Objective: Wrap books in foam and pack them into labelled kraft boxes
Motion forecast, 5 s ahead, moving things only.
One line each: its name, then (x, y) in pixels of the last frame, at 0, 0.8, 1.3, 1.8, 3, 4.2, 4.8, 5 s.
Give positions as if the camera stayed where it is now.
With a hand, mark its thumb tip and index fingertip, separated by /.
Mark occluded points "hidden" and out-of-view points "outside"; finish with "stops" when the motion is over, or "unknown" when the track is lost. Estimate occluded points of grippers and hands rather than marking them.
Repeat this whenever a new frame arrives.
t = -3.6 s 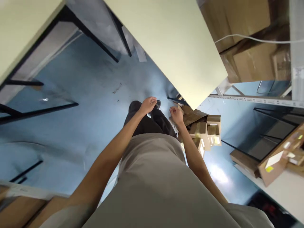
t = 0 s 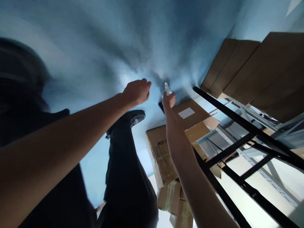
white paper scrap: (167, 89) (221, 189) hidden outside (206, 146) hidden hidden hidden

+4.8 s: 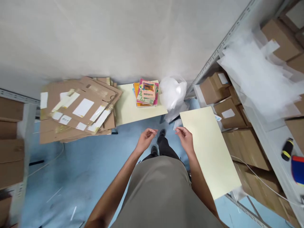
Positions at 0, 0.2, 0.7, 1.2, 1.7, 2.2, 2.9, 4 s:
green and white checkered number book: (146, 100) (146, 100) (145, 99) (144, 99) (143, 98) (141, 97) (134, 88) (210, 127)
left hand: (157, 133)/(154, 134) (148, 122)/(145, 123) (143, 94)/(140, 93) (146, 91)/(144, 90) (141, 92)/(140, 92) (136, 90)/(134, 94) (122, 78)/(122, 83) (216, 121)/(209, 120)
right hand: (177, 129)/(175, 129) (168, 114)/(167, 115) (154, 96)/(155, 96) (150, 94)/(151, 94) (150, 93)/(152, 94) (148, 89)/(151, 90) (150, 84)/(151, 87) (225, 136)/(219, 134)

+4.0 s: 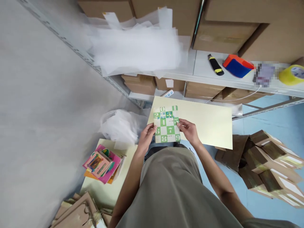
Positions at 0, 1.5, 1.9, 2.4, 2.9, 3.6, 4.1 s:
green and white checkered number book: (167, 124) (186, 111) (184, 113) (180, 111) (184, 113) (187, 114) (187, 114)
left hand: (157, 126)/(157, 125) (177, 108)/(172, 106) (177, 109)/(178, 110) (183, 111)/(180, 108) (179, 111)/(173, 107) (181, 114)/(179, 112) (177, 114)/(180, 111)
right hand: (177, 124)/(176, 120) (196, 109)/(194, 106) (195, 110)/(191, 109) (184, 112)/(182, 110) (195, 111)/(190, 113) (199, 113)/(192, 114) (200, 114)/(195, 108)

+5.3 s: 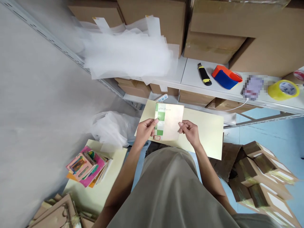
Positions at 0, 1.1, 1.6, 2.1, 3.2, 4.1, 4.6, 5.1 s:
green and white checkered number book: (169, 122) (160, 125) (152, 116) (150, 115) stops
white foam wrapping sheet: hidden hidden hidden hidden (117, 56) (116, 57) (112, 52) (142, 90)
left hand: (159, 119)/(158, 124) (151, 125)/(151, 119) (145, 117)/(146, 113) (143, 116)/(144, 112) (127, 68)/(131, 67) (112, 72)/(118, 64) (97, 56)/(106, 57) (130, 100)/(135, 101)
right hand: (180, 123)/(179, 124) (163, 125)/(167, 125) (156, 118)/(156, 117) (150, 115)/(151, 114) (146, 67)/(151, 62) (137, 79)/(140, 71) (144, 70)/(142, 61) (170, 112)/(166, 99)

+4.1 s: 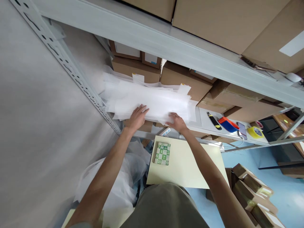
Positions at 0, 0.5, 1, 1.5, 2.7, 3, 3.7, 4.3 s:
green and white checkered number book: (162, 153) (162, 153) (162, 153) (162, 153) (162, 153) (164, 152) (165, 152) (201, 165)
white foam wrapping sheet: (150, 104) (157, 106) (181, 136) (196, 154) (197, 167) stops
left hand: (145, 117)/(150, 111) (153, 112)/(158, 112) (173, 147)/(177, 148) (186, 166)/(188, 165) (182, 171)/(181, 163) (165, 159)/(163, 153) (164, 153)/(162, 155) (200, 166)/(195, 168)
right hand: (166, 123)/(168, 116) (179, 119)/(175, 111) (204, 154)/(200, 143) (211, 167)/(206, 160) (198, 170)/(202, 162) (174, 163)/(174, 164) (169, 161)/(168, 164) (208, 164)/(204, 166)

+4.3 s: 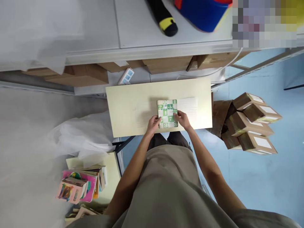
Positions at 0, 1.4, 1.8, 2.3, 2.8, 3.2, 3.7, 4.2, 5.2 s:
green and white checkered number book: (168, 113) (179, 111) (177, 111) (175, 111) (175, 110) (175, 110) (168, 112) (166, 111) (157, 112)
white foam wrapping sheet: (166, 114) (162, 112) (162, 112) (158, 113) (159, 112) (157, 112) (152, 113) stops
left hand: (163, 117)/(161, 118) (174, 113)/(172, 114) (172, 114)/(170, 115) (170, 115)/(169, 115) (175, 118)/(169, 113) (174, 122)/(175, 114) (171, 122)/(167, 115) (168, 124)/(166, 120) (149, 119)/(149, 116)
right hand: (174, 113)/(173, 114) (195, 104)/(195, 105) (193, 108)/(196, 111) (179, 111)/(178, 110) (182, 107)/(185, 104) (179, 105)/(182, 106) (166, 101)/(167, 92) (167, 102)/(162, 99) (165, 109)/(166, 104)

